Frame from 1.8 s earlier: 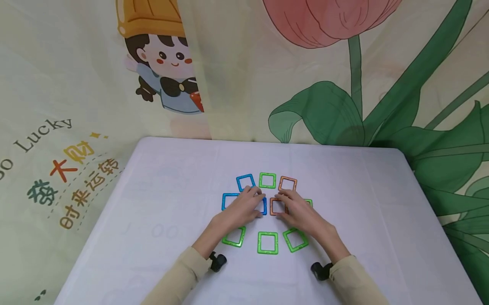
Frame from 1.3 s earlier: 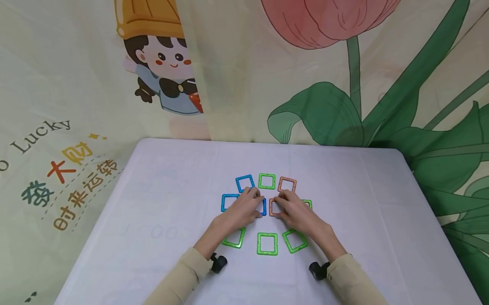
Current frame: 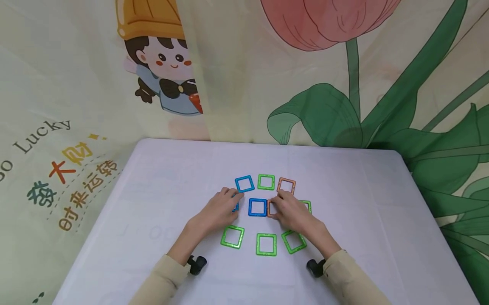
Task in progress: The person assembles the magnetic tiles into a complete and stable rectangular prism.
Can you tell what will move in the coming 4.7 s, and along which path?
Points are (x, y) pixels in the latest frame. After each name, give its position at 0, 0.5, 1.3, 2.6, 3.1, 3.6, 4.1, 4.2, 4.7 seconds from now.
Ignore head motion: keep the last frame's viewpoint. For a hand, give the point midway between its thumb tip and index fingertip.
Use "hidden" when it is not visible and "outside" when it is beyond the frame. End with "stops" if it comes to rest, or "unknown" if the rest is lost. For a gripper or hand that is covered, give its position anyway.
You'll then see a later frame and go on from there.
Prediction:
blue square magnetic tile: (231, 203) (230, 204) (235, 202) (243, 203) (247, 202) stops
left hand: (230, 201) (221, 199) (226, 200) (236, 200) (239, 201) (240, 193) stops

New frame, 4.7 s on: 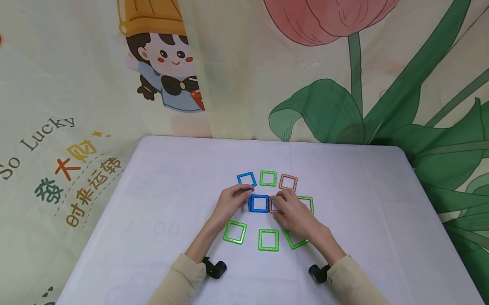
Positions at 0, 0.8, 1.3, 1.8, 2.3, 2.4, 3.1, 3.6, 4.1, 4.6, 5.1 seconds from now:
green square magnetic tile: (269, 240) (269, 240) (269, 240) (267, 232) (265, 226) (264, 225) (262, 215) (260, 210) stops
right hand: (258, 205) (254, 230) (255, 228) (252, 221) (249, 218) (248, 216) (247, 210) (245, 207) (245, 206) (246, 206) (250, 205)

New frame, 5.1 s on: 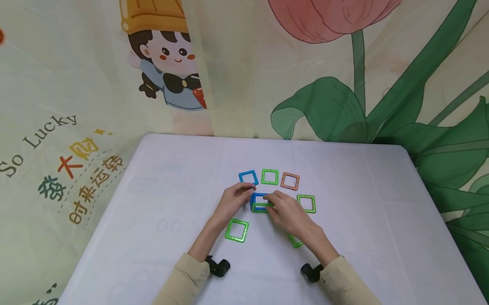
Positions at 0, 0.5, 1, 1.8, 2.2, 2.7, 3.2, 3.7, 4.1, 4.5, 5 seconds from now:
green square magnetic tile: (296, 239) (296, 239) (298, 235) (295, 230) (290, 225) (287, 218) (284, 212) (282, 210) stops
right hand: (252, 203) (270, 212) (279, 224) (279, 219) (274, 215) (272, 210) (269, 207) (267, 205) (265, 205) (265, 205) (278, 204)

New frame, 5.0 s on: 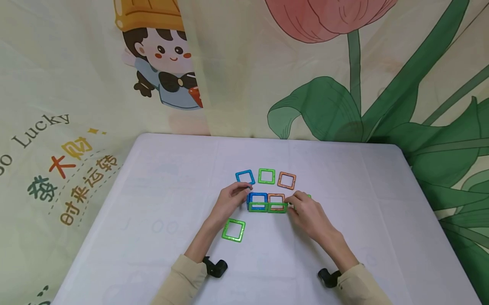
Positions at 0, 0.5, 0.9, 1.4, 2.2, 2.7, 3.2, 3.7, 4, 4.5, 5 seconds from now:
green square magnetic tile: (307, 198) (307, 198) (302, 202) (301, 203) (299, 203) (298, 203) (297, 202) (293, 201) (291, 200) stops
right hand: (274, 205) (284, 201) (287, 196) (288, 198) (283, 202) (285, 202) (281, 199) (279, 198) (278, 199) (274, 200) (273, 200)

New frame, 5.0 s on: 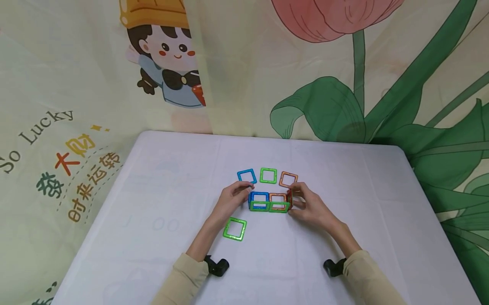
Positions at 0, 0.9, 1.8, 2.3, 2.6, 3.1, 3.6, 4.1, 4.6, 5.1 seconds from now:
orange square magnetic tile: (278, 202) (278, 202) (276, 211) (265, 217) (260, 217) stops
blue square magnetic tile: (250, 197) (250, 196) (254, 189) (262, 187) stops
green square magnetic tile: (260, 206) (259, 207) (257, 204) (254, 198) stops
green square magnetic tile: (280, 207) (279, 207) (270, 217) (256, 217) (251, 216) stops
green square magnetic tile: (290, 199) (290, 200) (284, 216) (265, 225) (259, 226) stops
right hand: (275, 199) (273, 199) (275, 213) (263, 225) (260, 225) (266, 204) (274, 184) (271, 179) (273, 180) (273, 184)

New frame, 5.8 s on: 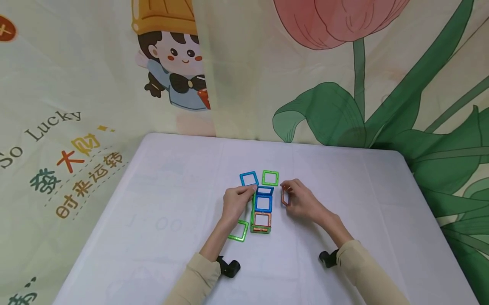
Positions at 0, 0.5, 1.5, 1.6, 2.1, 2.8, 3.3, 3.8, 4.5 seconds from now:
orange square magnetic tile: (285, 197) (280, 200) (274, 198) stops
green square magnetic tile: (270, 178) (270, 178) (270, 178) (270, 178) (270, 178) (270, 178) (271, 179) (272, 180) (285, 188)
right hand: (269, 195) (264, 199) (260, 198) (260, 198) (261, 198) (264, 184) (257, 178) (259, 177) (268, 185)

